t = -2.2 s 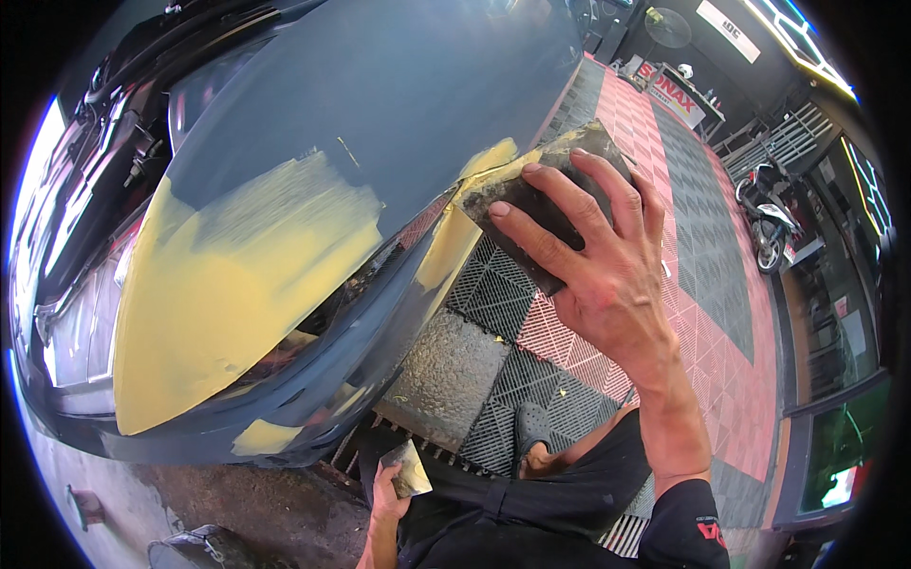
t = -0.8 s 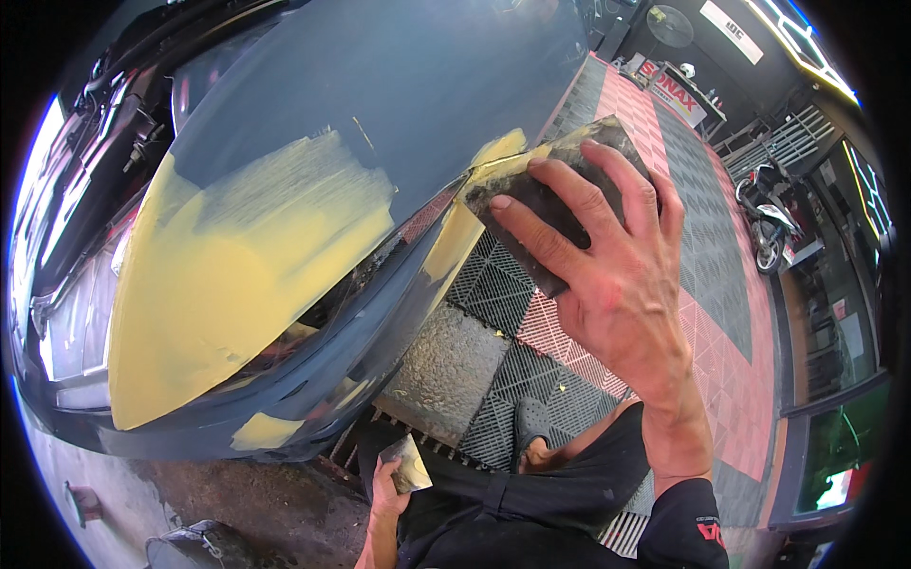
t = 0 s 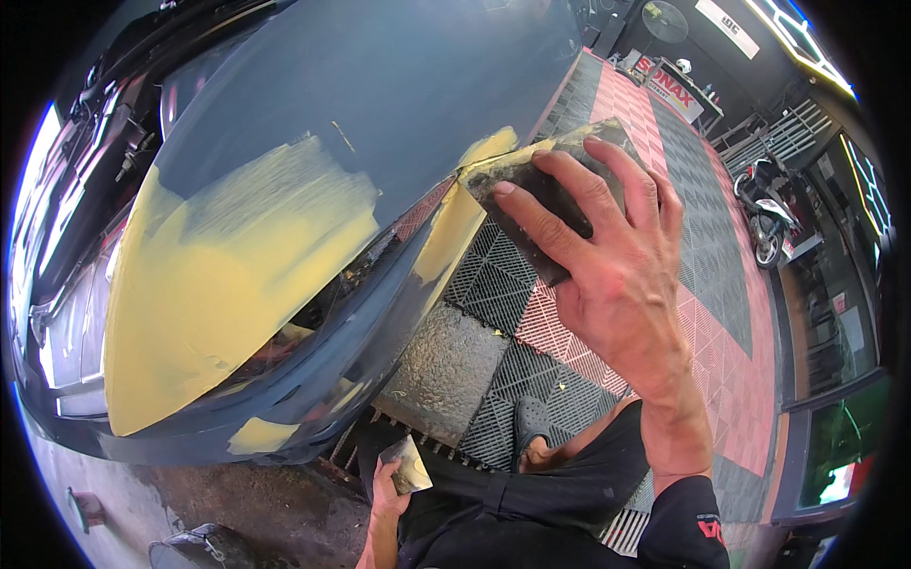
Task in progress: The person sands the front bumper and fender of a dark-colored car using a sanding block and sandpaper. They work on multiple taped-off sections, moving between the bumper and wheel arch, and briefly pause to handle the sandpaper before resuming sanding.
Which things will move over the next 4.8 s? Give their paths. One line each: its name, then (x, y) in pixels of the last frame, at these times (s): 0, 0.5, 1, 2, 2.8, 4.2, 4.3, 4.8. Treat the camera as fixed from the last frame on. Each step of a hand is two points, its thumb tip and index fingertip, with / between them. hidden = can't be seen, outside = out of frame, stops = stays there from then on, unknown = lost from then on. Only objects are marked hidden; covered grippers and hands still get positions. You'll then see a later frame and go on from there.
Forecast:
wide metal filler spreader: (548, 192) (547, 192) (548, 199) (536, 220) (501, 272) (509, 250) (528, 245) (556, 222)
right hand: (566, 251)/(504, 193) (566, 255)/(505, 189) (567, 267)/(506, 197) (546, 283)/(480, 224) (518, 332)/(453, 285) (471, 293)/(470, 260) (500, 293)/(486, 246) (569, 288)/(515, 204)

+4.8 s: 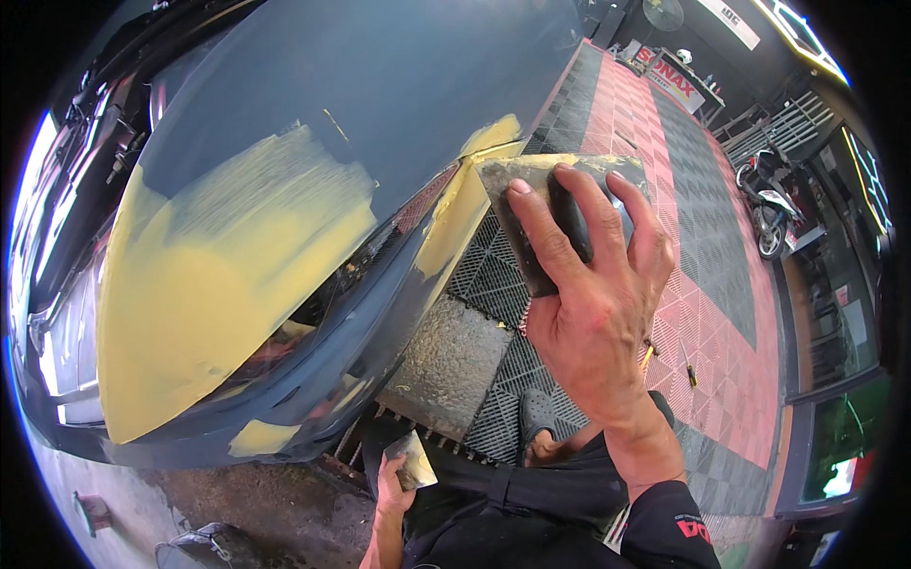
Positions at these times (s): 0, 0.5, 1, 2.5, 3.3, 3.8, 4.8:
wide metal filler spreader: (561, 213) (529, 242) (499, 278) (561, 219) (526, 245) (460, 419) (500, 201)
metal putty knife loaded with yellow filler: (413, 462) (411, 463) (412, 464) (413, 463) (412, 463) (405, 469) (392, 481)
left hand: (402, 457)/(402, 444) (403, 458)/(402, 446) (404, 458)/(401, 444) (404, 458)/(402, 444) (402, 458)/(401, 445) (404, 438)/(417, 421) (385, 476)/(384, 462)
right hand: (574, 282)/(517, 196) (542, 316)/(481, 231) (509, 344)/(455, 281) (571, 292)/(510, 208) (536, 314)/(478, 235) (475, 478)/(442, 464) (479, 249)/(482, 200)

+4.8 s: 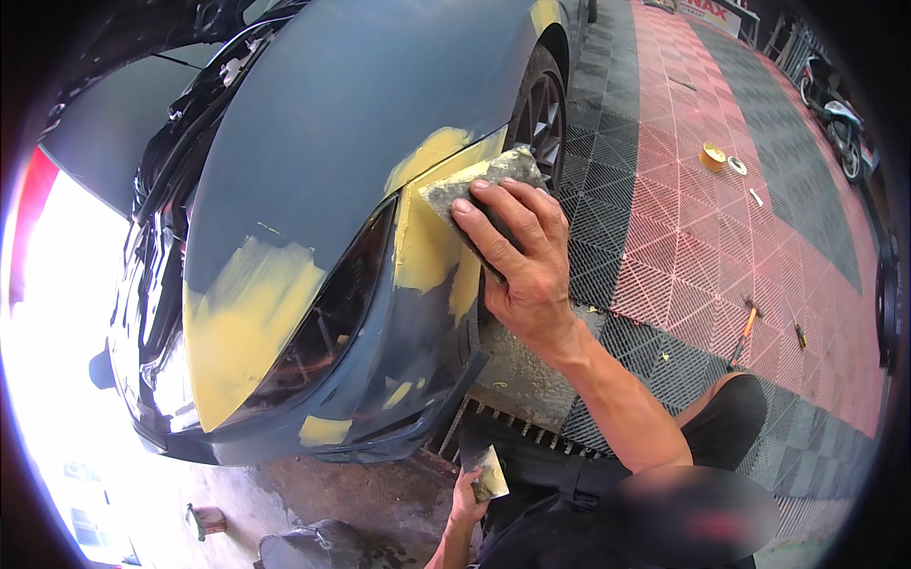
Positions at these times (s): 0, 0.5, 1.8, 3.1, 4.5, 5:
wide metal filler spreader: (484, 202) (470, 196) (471, 194) (465, 269) (451, 308) (555, 366)
metal putty knife loaded with yellow filler: (487, 474) (486, 475) (486, 475) (487, 474) (486, 475) (494, 436)
left hand: (479, 470)/(481, 456) (479, 469)/(480, 457) (479, 470)/(480, 456) (479, 470)/(480, 456) (479, 469)/(480, 455) (482, 430)/(478, 404)
right hand: (486, 249)/(453, 211) (475, 249)/(437, 217) (471, 244)/(437, 208) (465, 316)/(430, 298) (445, 360)/(411, 323) (554, 397)/(525, 377)

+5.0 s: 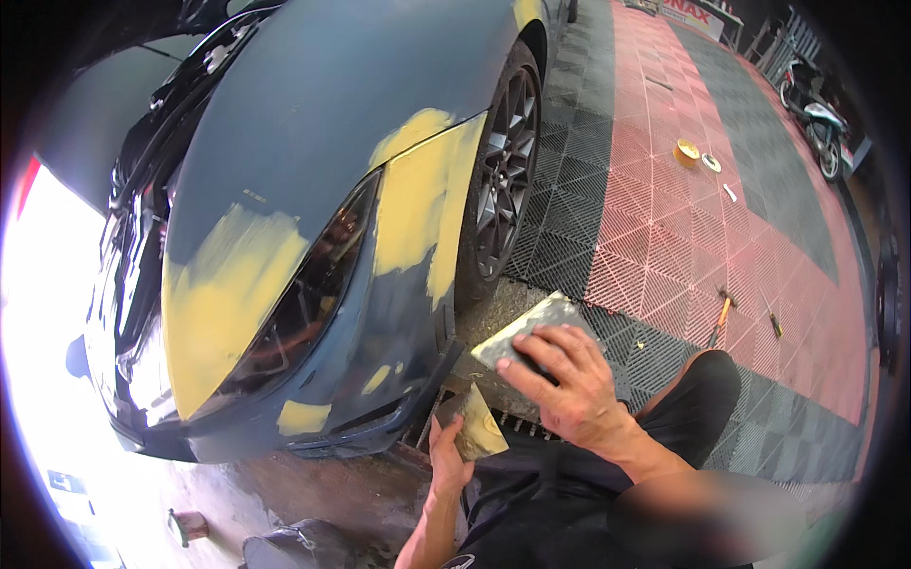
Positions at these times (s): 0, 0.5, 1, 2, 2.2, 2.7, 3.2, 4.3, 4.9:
wide metal filler spreader: (535, 346) (517, 202) (493, 190) (477, 233) (474, 245) (484, 188) (478, 220) (550, 423) (497, 480)
metal putty knife loaded with yellow filler: (473, 424) (479, 441) (480, 450) (481, 452) (481, 452) (480, 453) (481, 451) (458, 448) (456, 432)
left hand: (461, 418)/(455, 392) (469, 436)/(467, 421) (470, 445)/(469, 435) (471, 447)/(470, 437) (471, 447)/(469, 437) (470, 447)/(469, 437) (470, 448)/(469, 438) (436, 440)/(436, 413) (445, 436)/(439, 417)
right hand: (535, 378)/(506, 357) (500, 254)/(470, 212) (468, 234)/(439, 189) (453, 283)/(423, 242) (452, 294)/(426, 251) (469, 233)/(428, 188) (455, 269)/(427, 225) (551, 461)/(522, 451) (517, 517)/(478, 521)

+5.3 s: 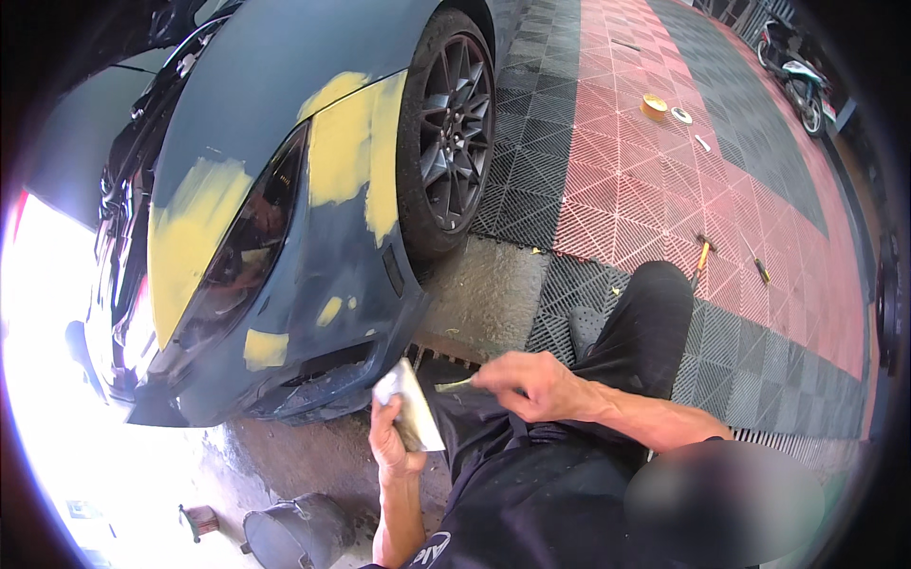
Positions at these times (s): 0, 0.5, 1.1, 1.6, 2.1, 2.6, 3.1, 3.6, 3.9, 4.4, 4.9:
wide metal filler spreader: (463, 384) (562, 280) (563, 161) (524, 174) (515, 28) outside outside stops
metal putty knife loaded with yellow filler: (408, 407) (400, 432) (423, 278) (433, 128) (175, 8) (189, 9) (189, 8) (186, 11) (189, 9) (192, 5) (181, 13)
left hand: (405, 400)/(406, 377) (375, 420)/(383, 402) (401, 273)/(387, 250) (411, 115)/(377, 93) outside outside outside outside outside outside outside
right hand: (499, 397)/(475, 380) (580, 269)/(570, 248) (571, 178)/(563, 148) (545, 189)/(523, 168) (518, 23)/(508, 21) outside outside stops

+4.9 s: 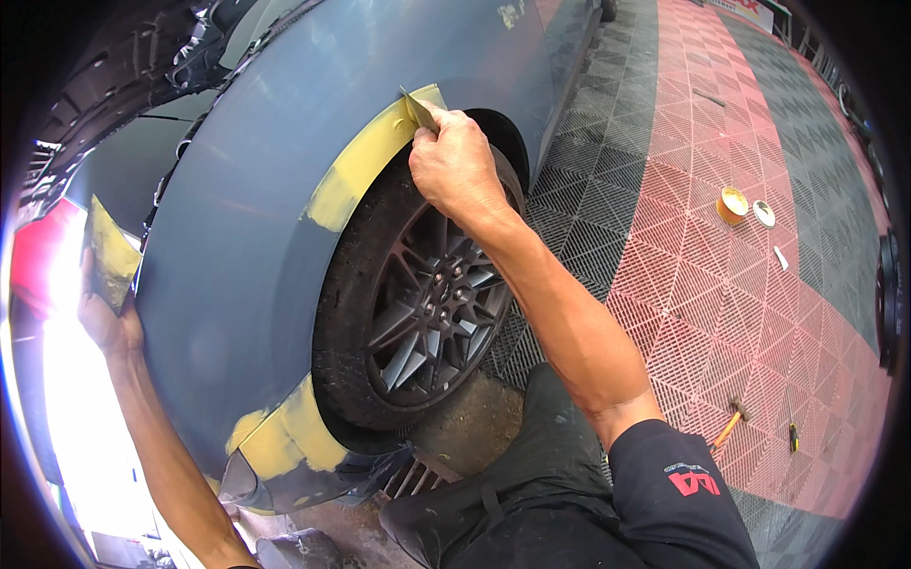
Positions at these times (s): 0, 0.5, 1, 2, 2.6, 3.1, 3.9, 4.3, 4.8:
wide metal filler spreader: (419, 112) (430, 112) (396, 132) (429, 109) (396, 133) (336, 214) (439, 113) (420, 123) (359, 183)
left hand: (86, 259)/(94, 238) (84, 260)/(89, 238) (84, 265)/(86, 240) (86, 267)/(86, 243) (81, 279)/(80, 248) (79, 269)/(80, 247) (82, 268)/(83, 244) (80, 275)/(82, 249) (79, 277)/(80, 249)
right hand: (424, 127)/(416, 108) (438, 133)/(430, 110) (405, 164)/(395, 127) (436, 126)/(429, 101) (401, 162)/(393, 123) (362, 248)/(341, 185) (446, 132)/(440, 106) (428, 148)/(419, 111) (378, 222)/(361, 155)

